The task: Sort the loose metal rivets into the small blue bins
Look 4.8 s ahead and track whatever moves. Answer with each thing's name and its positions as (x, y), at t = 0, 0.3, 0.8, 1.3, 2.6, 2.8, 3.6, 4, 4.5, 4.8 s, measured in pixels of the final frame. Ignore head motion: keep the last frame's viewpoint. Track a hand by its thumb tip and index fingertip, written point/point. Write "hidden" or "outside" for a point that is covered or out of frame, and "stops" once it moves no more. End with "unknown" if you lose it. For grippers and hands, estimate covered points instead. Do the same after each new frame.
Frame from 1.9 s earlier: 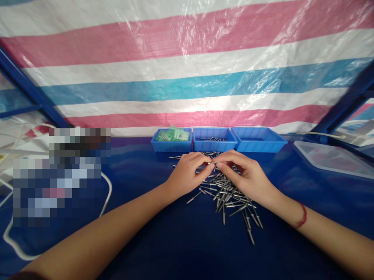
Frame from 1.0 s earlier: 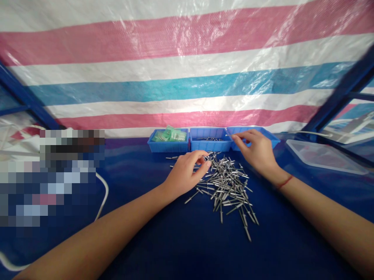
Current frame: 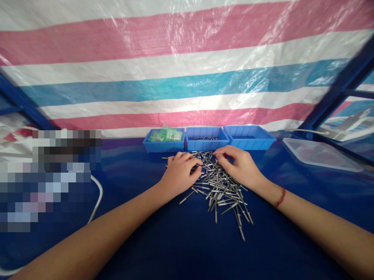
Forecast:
silver metal rivet: hidden hidden hidden hidden hidden hidden (205, 162) (206, 164) (204, 159) (216, 128)
left hand: (199, 167)/(202, 166) (198, 166)/(196, 168) (191, 167)/(197, 165) (201, 171)/(206, 170) (195, 165)/(202, 162) (195, 165)/(200, 163) (202, 162)/(202, 164) (205, 166)/(203, 166) (200, 161)/(202, 157) (192, 152)/(194, 144)
right hand: (218, 155)/(214, 158) (217, 157)/(213, 161) (216, 158)/(211, 161) (216, 159)/(211, 161) (216, 159)/(211, 163) (215, 159)/(210, 163) (209, 164)/(208, 165) (209, 165)/(206, 164) (211, 161)/(207, 164) (220, 131)/(219, 135)

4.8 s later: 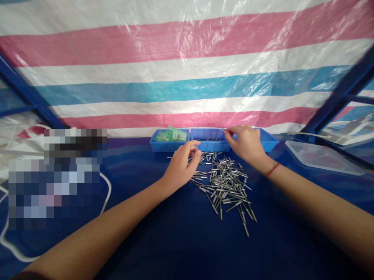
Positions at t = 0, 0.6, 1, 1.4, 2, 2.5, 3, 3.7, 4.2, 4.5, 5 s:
silver metal rivet: hidden hidden hidden hidden hidden (211, 161) (214, 161) (213, 161) (224, 131) hidden hidden
left hand: (198, 152)/(201, 145) (197, 168)/(195, 171) (200, 164)/(199, 168) (199, 163)/(199, 167) (201, 165)/(199, 165) (210, 161)/(211, 162) (213, 164)/(214, 162) (212, 164)/(211, 162) (199, 149)/(199, 144) (188, 149)/(190, 154) (201, 161)/(203, 160)
right hand: (226, 133)/(224, 136) (224, 156)/(219, 155) (219, 163)/(215, 167) (218, 165)/(215, 170) (217, 166)/(213, 171) (215, 166)/(213, 165) (217, 163)/(215, 162) (218, 162)/(218, 161) (228, 135)/(225, 139) (226, 135)/(224, 135) (229, 156)/(220, 151)

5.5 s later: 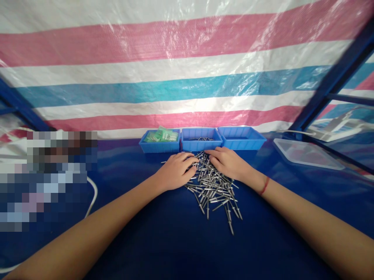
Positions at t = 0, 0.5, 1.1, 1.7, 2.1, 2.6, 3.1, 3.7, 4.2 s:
silver metal rivet: hidden hidden hidden (202, 162) (202, 159) (202, 162) (206, 129) hidden hidden
left hand: (196, 168)/(200, 162) (197, 168)/(200, 165) (197, 168)/(200, 166) (201, 165)/(201, 162) (197, 162)/(198, 159) (199, 165)/(202, 166) (188, 159)/(192, 161) (198, 187)/(199, 185) (201, 182)/(204, 181)
right hand: (211, 156)/(205, 153) (210, 155)/(206, 154) (212, 156)/(211, 159) (202, 164)/(199, 166) (203, 162)/(202, 162) (205, 166)/(201, 160) (208, 132)/(206, 130) (215, 152)/(210, 150) (213, 176)/(207, 178)

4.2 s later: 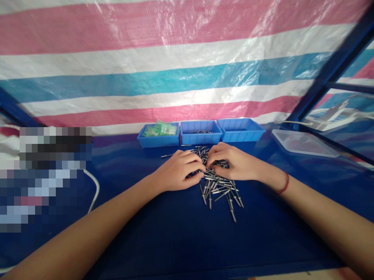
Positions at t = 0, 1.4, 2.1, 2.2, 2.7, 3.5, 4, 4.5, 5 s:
silver metal rivet: hidden hidden (203, 153) (202, 152) (201, 155) (222, 122) hidden hidden hidden
left hand: (203, 174)/(205, 173) (196, 172)/(197, 172) (200, 156)/(201, 155) (200, 155)/(201, 155) (200, 158)/(200, 158) (200, 159)/(203, 152) (194, 161)/(204, 158) (204, 169)/(202, 168) (200, 170)/(204, 164)
right hand: (214, 168)/(208, 170) (212, 164)/(206, 169) (203, 156)/(202, 156) (203, 155)/(202, 155) (203, 156)/(199, 153) (225, 125)/(220, 126) (218, 136)/(214, 135) (220, 139)/(215, 140) (218, 144)/(212, 145)

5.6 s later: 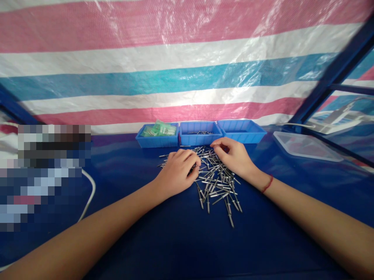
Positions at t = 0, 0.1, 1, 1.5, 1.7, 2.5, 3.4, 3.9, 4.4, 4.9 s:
silver metal rivet: hidden hidden hidden (199, 155) (200, 157) (199, 155) (220, 132) hidden hidden hidden
pile of loose metal rivets: (212, 174) (212, 174) (212, 174) (212, 174) (212, 174) (212, 174) (212, 174) (209, 163) (199, 164) (199, 164)
left hand: (197, 167)/(199, 169) (195, 166)/(198, 167) (195, 158)/(195, 162) (196, 158)/(198, 159) (199, 160)/(198, 159) (195, 157)/(194, 157) (202, 169)/(206, 159) (215, 192)/(210, 185) (189, 165)/(195, 161) (175, 151)/(180, 151)
right hand: (216, 147)/(210, 147) (216, 147)/(210, 147) (214, 152)/(209, 153) (201, 156)/(200, 157) (201, 156)/(198, 157) (200, 158)/(199, 159) (222, 132)/(220, 137) (224, 134)/(220, 140) (222, 137)/(218, 144) (215, 145)/(214, 152)

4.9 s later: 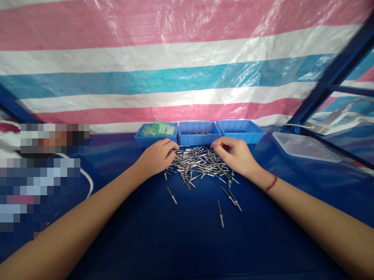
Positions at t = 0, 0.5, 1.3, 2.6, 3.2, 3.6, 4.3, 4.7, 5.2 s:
pile of loose metal rivets: (200, 163) (200, 163) (191, 163) (204, 165) (204, 165) (203, 163) (203, 164) (207, 167) (202, 169)
left hand: (174, 150)/(179, 151) (167, 146)/(174, 146) (163, 139)/(170, 140) (187, 161)/(193, 156) (187, 165)/(186, 151) (183, 188)/(186, 162) (178, 180)/(188, 176) (179, 184)/(189, 170) (181, 197)/(175, 149)
right hand: (214, 145)/(213, 152) (211, 149)/(210, 156) (205, 181)/(199, 156) (218, 153)/(214, 153) (223, 156)/(217, 157) (228, 205)/(216, 162) (228, 175)/(217, 164) (233, 157)/(227, 152) (232, 158)/(229, 149)

